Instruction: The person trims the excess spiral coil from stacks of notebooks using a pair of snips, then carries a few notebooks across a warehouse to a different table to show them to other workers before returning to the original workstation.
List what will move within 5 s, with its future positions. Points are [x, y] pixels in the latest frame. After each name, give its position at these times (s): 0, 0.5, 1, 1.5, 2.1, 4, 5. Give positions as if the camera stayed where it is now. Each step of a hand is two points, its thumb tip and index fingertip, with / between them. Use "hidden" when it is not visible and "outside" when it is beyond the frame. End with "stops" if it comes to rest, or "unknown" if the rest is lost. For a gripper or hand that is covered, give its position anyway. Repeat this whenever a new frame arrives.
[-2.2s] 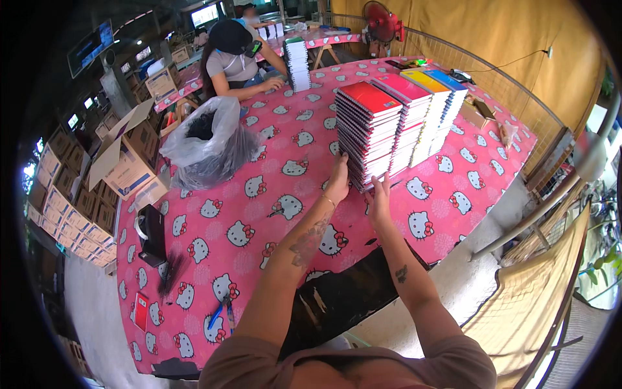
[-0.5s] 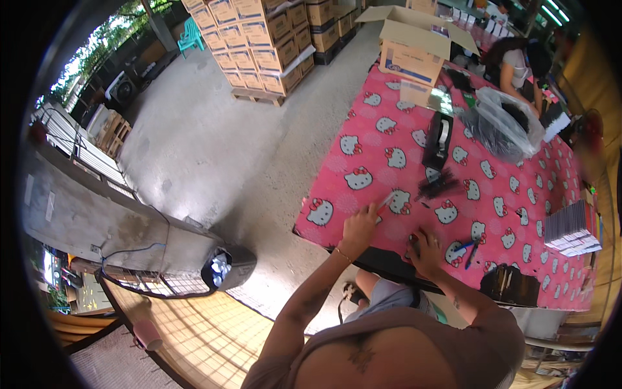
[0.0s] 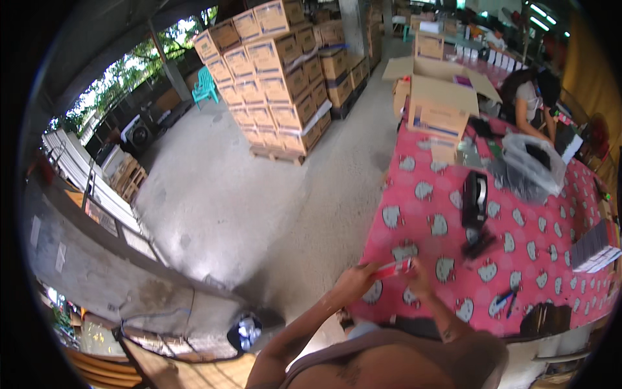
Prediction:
small red unbound notepad: [393, 269] [332, 226] [333, 181] [342, 90] [377, 68] hidden [404, 17]
left hand: [374, 276]/[379, 264] [316, 222]/[322, 213] [322, 184]/[331, 184] [336, 89]/[336, 83] [371, 63]/[374, 60] [392, 1]/outside [401, 14]/[402, 15]
right hand: [398, 269]/[403, 262] [331, 232]/[351, 217] [314, 175]/[332, 160] [347, 85]/[352, 86] [379, 67]/[382, 68] unknown

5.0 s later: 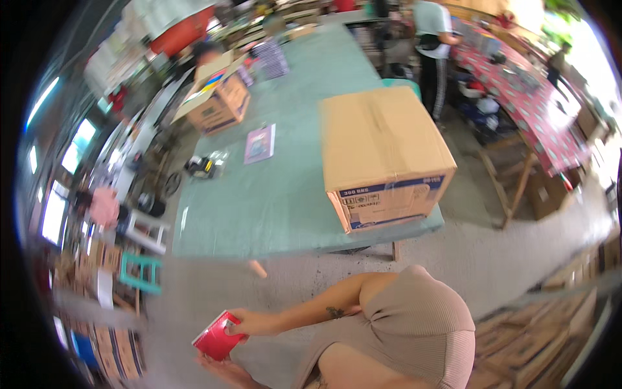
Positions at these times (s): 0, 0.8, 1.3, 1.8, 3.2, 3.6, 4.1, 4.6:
small red unbound notepad: [220, 336] [138, 281] [125, 239] [127, 197] [166, 95] [180, 80] [190, 69] [204, 53]
left hand: [199, 356]/[200, 343] [132, 285]/[135, 282] [120, 245]/[123, 243] [121, 204]/[124, 203] [167, 97]/[170, 95] [178, 82]/[180, 81] [188, 69]/[189, 69] [203, 54]/[204, 53]
right hand: [225, 330]/[221, 327] [137, 278]/[139, 275] [126, 240]/[129, 238] [128, 195]/[130, 194] [162, 98]/[165, 89] [181, 76]/[184, 75] [191, 68]/[192, 67] [205, 52]/[206, 51]

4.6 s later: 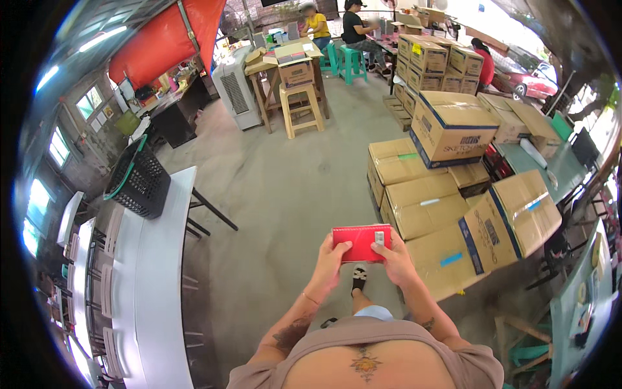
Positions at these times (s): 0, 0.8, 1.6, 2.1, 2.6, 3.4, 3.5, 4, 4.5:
small red unbound notepad: [362, 243] [327, 72] [338, 44] [342, 34] [331, 33] [304, 40] [305, 43] [300, 46] [298, 46]
left hand: [349, 241]/[350, 231] [321, 69]/[321, 69] [335, 43]/[334, 43] [339, 34]/[339, 35] [329, 33]/[328, 33] [304, 40]/[302, 40] [303, 43]/[302, 43] stops
right hand: [374, 242]/[375, 228] [334, 72]/[335, 70] [343, 44]/[342, 44] [345, 33]/[346, 33] [334, 34]/[333, 34] [306, 40]/[305, 40] [306, 43]/[304, 43] [300, 19]/[294, 19] [301, 17]/[299, 15]

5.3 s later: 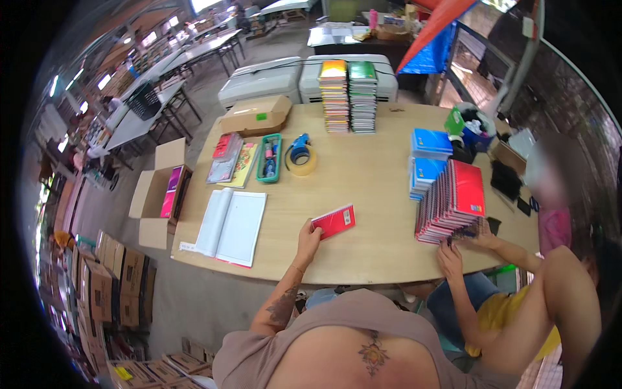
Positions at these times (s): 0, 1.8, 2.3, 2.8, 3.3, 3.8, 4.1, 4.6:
small red unbound notepad: [333, 222] [400, 258] [451, 279] [505, 287] [520, 299] [523, 286] [520, 287] [520, 307]
left hand: [321, 228]/[321, 226] [393, 254]/[396, 244] [451, 271]/[461, 255] [510, 267]/[513, 257] [518, 283]/[526, 274] [520, 270]/[522, 264] [517, 273]/[521, 267] [514, 285]/[523, 280]
right hand: [450, 244]/[444, 239] [403, 259]/[409, 252] [455, 271]/[454, 242] [515, 297]/[509, 275] [519, 314]/[522, 312] [524, 301]/[527, 300] [519, 304]/[520, 302] [521, 321]/[522, 320]

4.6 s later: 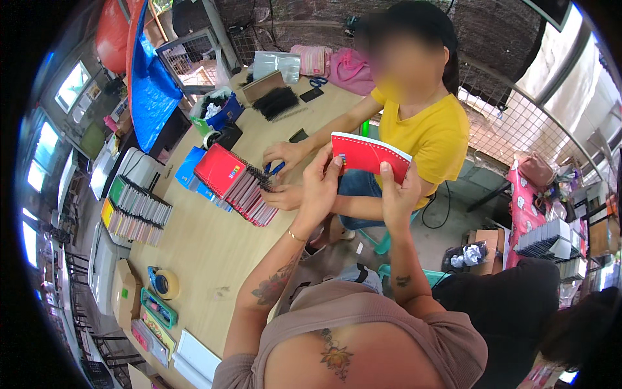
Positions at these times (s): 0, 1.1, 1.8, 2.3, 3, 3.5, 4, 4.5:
small red unbound notepad: [370, 158] [364, 161] [365, 167] [316, 191] [221, 325] [202, 348] [217, 332] [212, 333]
red spiral notebook: [221, 169] [221, 169] [221, 169] [221, 169] [221, 169] [221, 169] [221, 169] [199, 223]
left hand: [340, 157]/[343, 143] [336, 158]/[336, 144] [341, 162]/[340, 150] [287, 200]/[271, 181] [222, 327]/[217, 321] [214, 358]/[213, 352] [224, 340]/[225, 338] [220, 339]/[222, 336]
right hand: [386, 163]/[389, 159] [379, 168]/[382, 165] [381, 171]/[385, 167] [341, 202]/[347, 192] [224, 318]/[210, 296] [204, 340]/[199, 331] [209, 225]/[199, 207] [210, 234]/[204, 221]

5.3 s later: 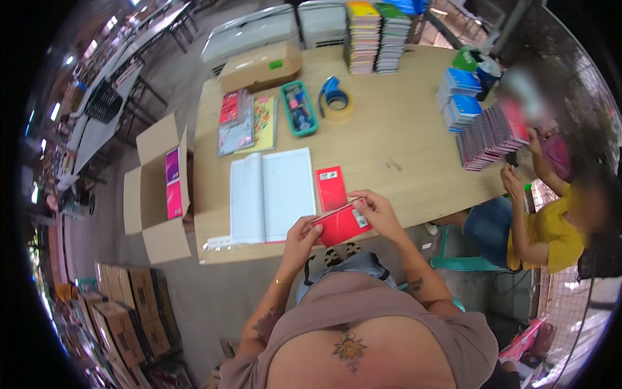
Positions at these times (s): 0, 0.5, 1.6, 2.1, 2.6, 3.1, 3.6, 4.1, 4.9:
red spiral notebook: [342, 223] [369, 216] [514, 119] stops
small blue notepad: [466, 107] [466, 107] [466, 107] [466, 107] [466, 107] [462, 102] [463, 103] [417, 131] [405, 183]
left hand: [320, 226]/[320, 218] [342, 216]/[343, 209] [385, 195]/[385, 194] [384, 196]/[384, 192] [384, 196]/[385, 192] [384, 196]/[385, 192] [386, 196]/[387, 192] [382, 175]/[375, 161] [381, 190]/[383, 183]
right hand: [353, 205]/[348, 196] [380, 207]/[378, 188] [502, 134]/[508, 127] [444, 126]/[446, 116] [447, 112]/[449, 106] [447, 109]/[447, 107] [450, 110]/[449, 104] [423, 131]/[421, 124] [481, 152]/[490, 141]

